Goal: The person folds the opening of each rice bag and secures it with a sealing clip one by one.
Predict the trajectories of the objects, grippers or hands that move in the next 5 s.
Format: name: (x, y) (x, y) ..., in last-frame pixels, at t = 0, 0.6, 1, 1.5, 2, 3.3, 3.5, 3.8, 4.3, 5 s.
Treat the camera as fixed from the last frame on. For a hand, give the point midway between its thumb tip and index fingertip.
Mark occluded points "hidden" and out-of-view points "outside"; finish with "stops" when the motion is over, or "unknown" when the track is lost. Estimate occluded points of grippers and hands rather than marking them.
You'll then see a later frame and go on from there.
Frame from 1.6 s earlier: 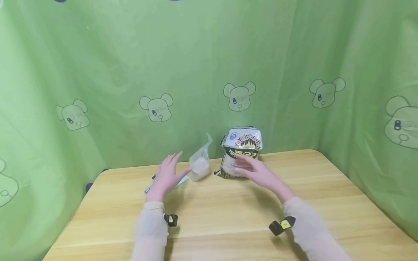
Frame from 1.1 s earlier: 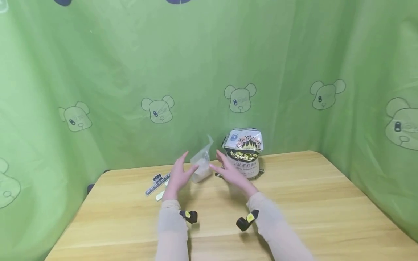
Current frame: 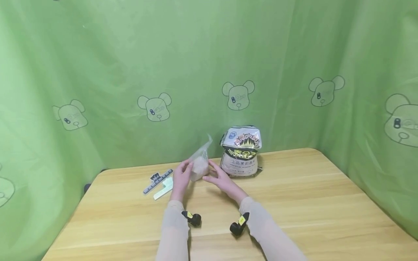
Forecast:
small clear bag of rice: (200, 165) (200, 166) (201, 168) (200, 171) (201, 174) (204, 190) (204, 193) (205, 197) (208, 202) (209, 202)
left hand: (202, 160) (204, 163) (204, 165) (204, 169) (205, 173) (206, 187) (206, 190) (207, 194) (210, 198) (210, 194)
right hand: (216, 167) (217, 169) (217, 172) (218, 175) (219, 179) unknown

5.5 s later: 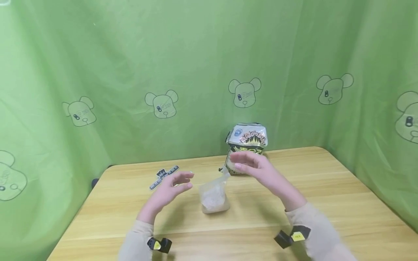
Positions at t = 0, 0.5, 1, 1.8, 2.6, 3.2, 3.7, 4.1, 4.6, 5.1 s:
left hand: (204, 179) (200, 172) (211, 177) (216, 183) (220, 182) (228, 180) (229, 182) (228, 184) (227, 184) (224, 187)
right hand: (242, 162) (235, 165) (232, 169) (232, 175) (236, 178) (235, 179) stops

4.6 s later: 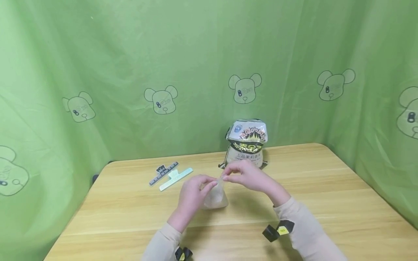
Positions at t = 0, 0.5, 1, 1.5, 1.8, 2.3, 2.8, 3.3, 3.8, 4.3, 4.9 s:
left hand: (226, 181) (223, 183) (219, 185) (216, 184) (216, 183) (226, 180) (223, 180) (215, 183) (214, 181) (212, 180) (201, 175)

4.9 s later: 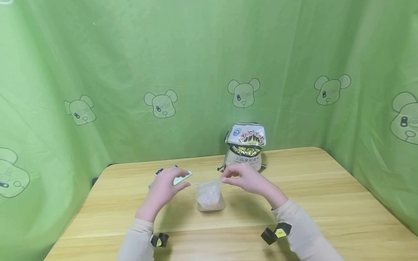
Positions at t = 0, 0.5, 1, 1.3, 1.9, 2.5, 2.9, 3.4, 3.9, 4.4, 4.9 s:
left hand: (200, 178) (185, 169) (183, 172) (185, 174) (186, 176) (185, 176) (183, 179) (183, 180) (184, 179) (186, 176) (186, 174)

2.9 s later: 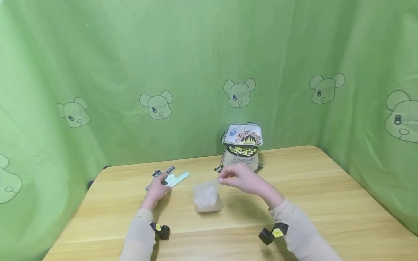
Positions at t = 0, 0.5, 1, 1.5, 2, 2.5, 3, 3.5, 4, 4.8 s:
mint green sealing clip: (173, 181) (174, 183) (174, 186) (174, 187) (173, 185) (171, 179) (173, 173) (174, 169) (179, 170) (185, 179)
left hand: (180, 180) (180, 181) (181, 180) (183, 177) (183, 175) (180, 170) (180, 166) (181, 164) (187, 167) (193, 176)

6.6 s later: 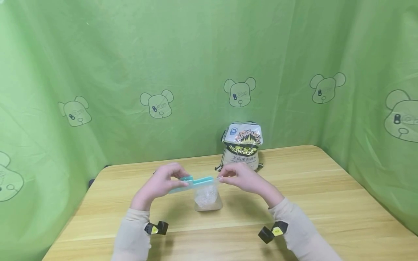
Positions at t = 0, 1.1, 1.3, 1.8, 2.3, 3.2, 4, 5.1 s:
mint green sealing clip: (191, 183) (197, 183) (197, 182) (198, 182) stops
left hand: (199, 181) (205, 182) (206, 181) (206, 181) stops
right hand: (229, 179) (229, 177) (229, 177) (230, 176) (231, 175) (234, 177) (239, 173) (228, 186)

